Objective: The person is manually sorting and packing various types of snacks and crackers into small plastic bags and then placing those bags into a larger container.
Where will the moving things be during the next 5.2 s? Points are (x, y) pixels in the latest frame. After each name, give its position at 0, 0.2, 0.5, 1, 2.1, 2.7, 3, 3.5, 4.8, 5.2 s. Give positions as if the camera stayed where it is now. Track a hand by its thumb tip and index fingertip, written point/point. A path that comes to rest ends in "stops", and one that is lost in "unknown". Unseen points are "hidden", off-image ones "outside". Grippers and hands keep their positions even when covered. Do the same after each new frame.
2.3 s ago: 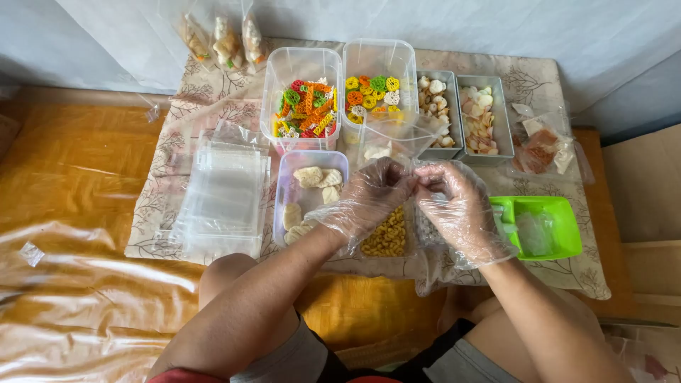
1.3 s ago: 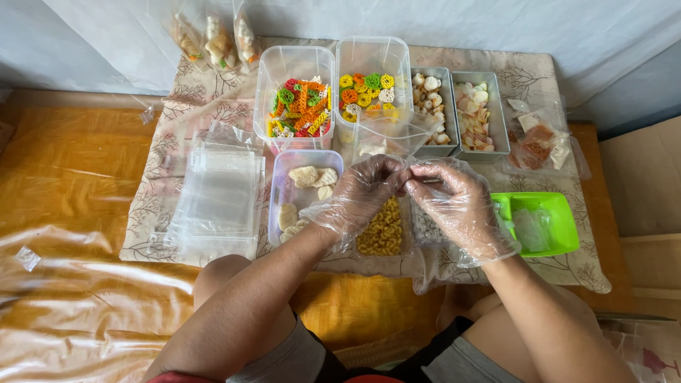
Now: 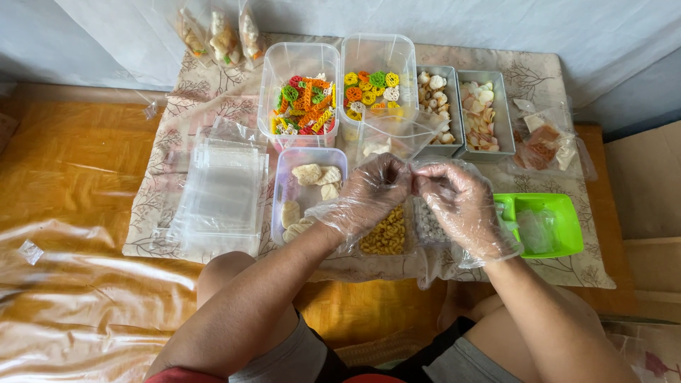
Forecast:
left hand: (413, 182)/(409, 181) (412, 173)/(409, 177) (416, 177)/(404, 178) (419, 172)/(411, 179) (422, 164)/(413, 168) (417, 167)/(412, 166) (416, 165)/(411, 164) (417, 169)/(411, 166) (413, 170)/(411, 164) (415, 165)/(411, 166)
right hand: (422, 185)/(421, 176) (420, 179)/(425, 164) (414, 183)/(421, 168) (420, 180)/(423, 166) (415, 180)/(424, 164) (420, 179)/(425, 162) (423, 175)/(424, 159) (421, 180)/(422, 162) stops

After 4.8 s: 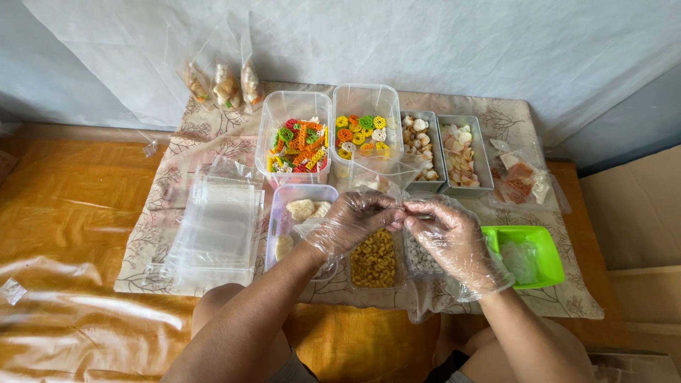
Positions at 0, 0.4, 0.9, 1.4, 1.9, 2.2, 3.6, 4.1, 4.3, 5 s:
small clear plastic bag: (402, 211) (400, 212) (409, 204) (407, 203) (408, 205) (409, 206) (408, 211) (406, 218) (402, 220) (403, 224)
left hand: (398, 214)/(396, 209) (400, 210)/(396, 210) (399, 207)/(398, 208) (410, 203)/(400, 207) (405, 203)/(397, 206) (406, 205)/(400, 207) (407, 205)/(404, 204) (420, 229)/(409, 191) (415, 220)/(400, 185) (426, 237)/(411, 215)
right hand: (409, 222)/(409, 209) (402, 225)/(405, 210) (415, 215)/(426, 202) (414, 211)/(420, 205) (417, 211)/(419, 208) (415, 212)/(419, 212) (413, 220)/(411, 215) (419, 214)/(419, 212) (412, 221)/(414, 214) (407, 218)/(409, 230)

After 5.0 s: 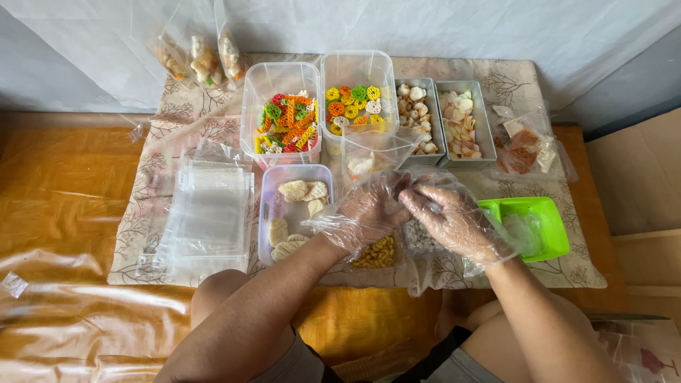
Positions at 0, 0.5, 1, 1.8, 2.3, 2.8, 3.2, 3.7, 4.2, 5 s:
small clear plastic bag: (397, 195) (391, 192) (381, 184) (387, 193) (392, 195) (396, 201) (391, 203) (398, 204) (406, 203) (415, 206)
clear hinged container lid with white round label: (428, 219) (428, 219) (428, 204) (485, 200) stops
left hand: (422, 207)/(406, 183) (413, 199)/(403, 173) (404, 185)/(391, 176) (414, 198)/(397, 185) (410, 195)/(404, 188) (401, 199)/(399, 187) (417, 216)/(408, 202) (420, 212)/(412, 199) (426, 206)/(416, 194) (423, 215)/(416, 197)
right hand: (400, 188)/(403, 200) (405, 188)/(401, 189) (393, 225)/(436, 168) (484, 178)/(505, 151) (420, 209)/(428, 190) (410, 224)/(411, 191) (408, 219)/(409, 196) (419, 216)/(409, 212) (420, 209)/(423, 206) (439, 209)/(438, 204)

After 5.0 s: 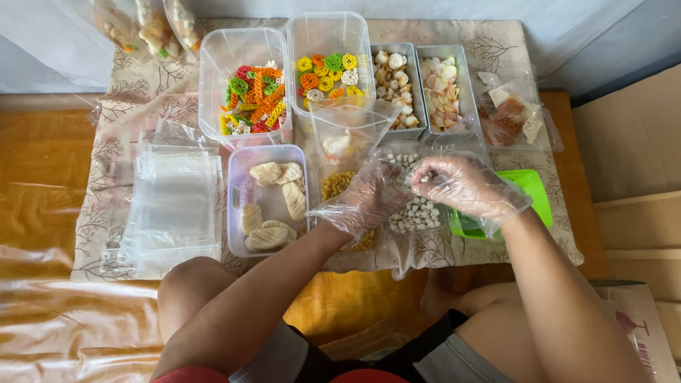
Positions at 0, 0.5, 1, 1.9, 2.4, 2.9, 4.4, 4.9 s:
left hand: (404, 195)/(396, 176) (403, 194)/(397, 172) (408, 194)/(399, 173) (412, 198)/(404, 179) (410, 194)/(402, 178) (411, 184)/(400, 182) (404, 176)/(397, 168) (405, 195)/(397, 186)
right hand: (419, 188)/(418, 183) (419, 191)/(416, 186) (419, 194)/(420, 185) (427, 181)/(420, 174) (427, 177)/(417, 167) (418, 176)/(411, 167) (417, 190)/(414, 182) (412, 186)/(409, 172)

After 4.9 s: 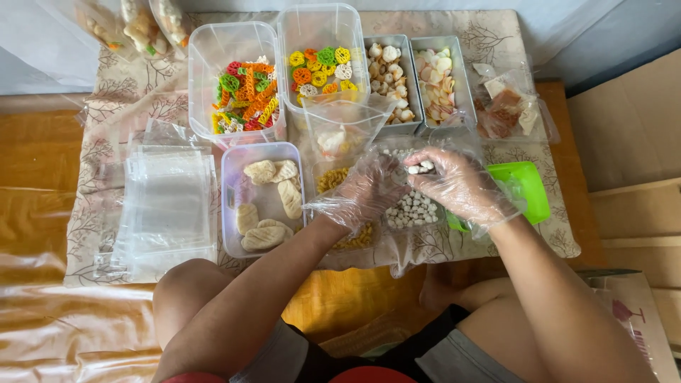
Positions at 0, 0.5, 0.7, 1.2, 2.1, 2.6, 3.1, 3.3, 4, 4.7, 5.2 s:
small clear plastic bag: (392, 178) (391, 178) (391, 178) (391, 178) (384, 176) (382, 173) (387, 179) (387, 180) (386, 173) (333, 216) (247, 336)
left hand: (401, 189)/(392, 179) (408, 186)/(396, 176) (411, 182)/(398, 174) (410, 187)/(397, 168) (397, 167)/(391, 164) (395, 168)/(389, 165) (402, 178)/(388, 161) (403, 184)/(391, 169) (403, 172)/(392, 164) (362, 220)/(344, 200) (278, 341)/(270, 310)
right hand: (407, 180)/(404, 166) (416, 173)/(406, 164) (413, 171)/(405, 163) (419, 170)/(411, 162) (393, 191)/(404, 181) (405, 191)/(408, 183) (412, 174)/(408, 169) (410, 176)/(399, 165) (416, 166)/(411, 156) (413, 190)/(412, 174) (400, 212)/(396, 190)

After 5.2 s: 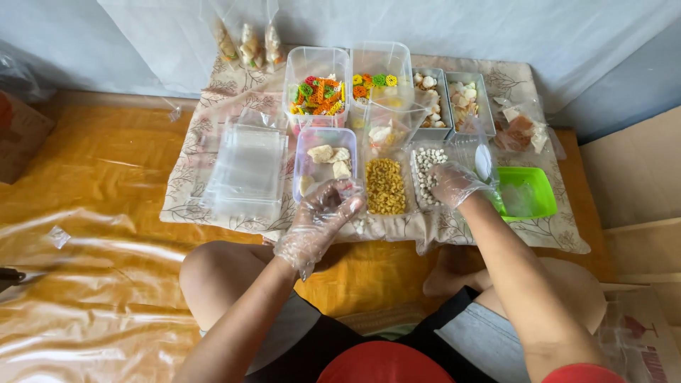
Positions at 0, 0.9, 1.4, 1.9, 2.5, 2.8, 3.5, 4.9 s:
small clear plastic bag: (339, 201) (340, 259) (343, 238) (387, 189) (436, 157) (440, 158) (443, 147) (431, 151)
pinch of small white snack balls: hidden (437, 174) (444, 160) (455, 150) (461, 141) (459, 140) hidden hidden
left hand: (362, 203)/(355, 189) (360, 262)/(348, 246) (363, 235)/(352, 224) (412, 187)/(398, 178) (452, 162)/(442, 143) (458, 160)/(446, 141) (459, 154)/(451, 136) (446, 156)/(437, 139)
right hand: (434, 189)/(432, 174) (440, 179)/(436, 169) (444, 168)/(445, 158) (452, 157)/(455, 148) (460, 146)/(461, 135) (461, 147)/(461, 136) (459, 141)/(462, 129) (451, 154)/(454, 144)

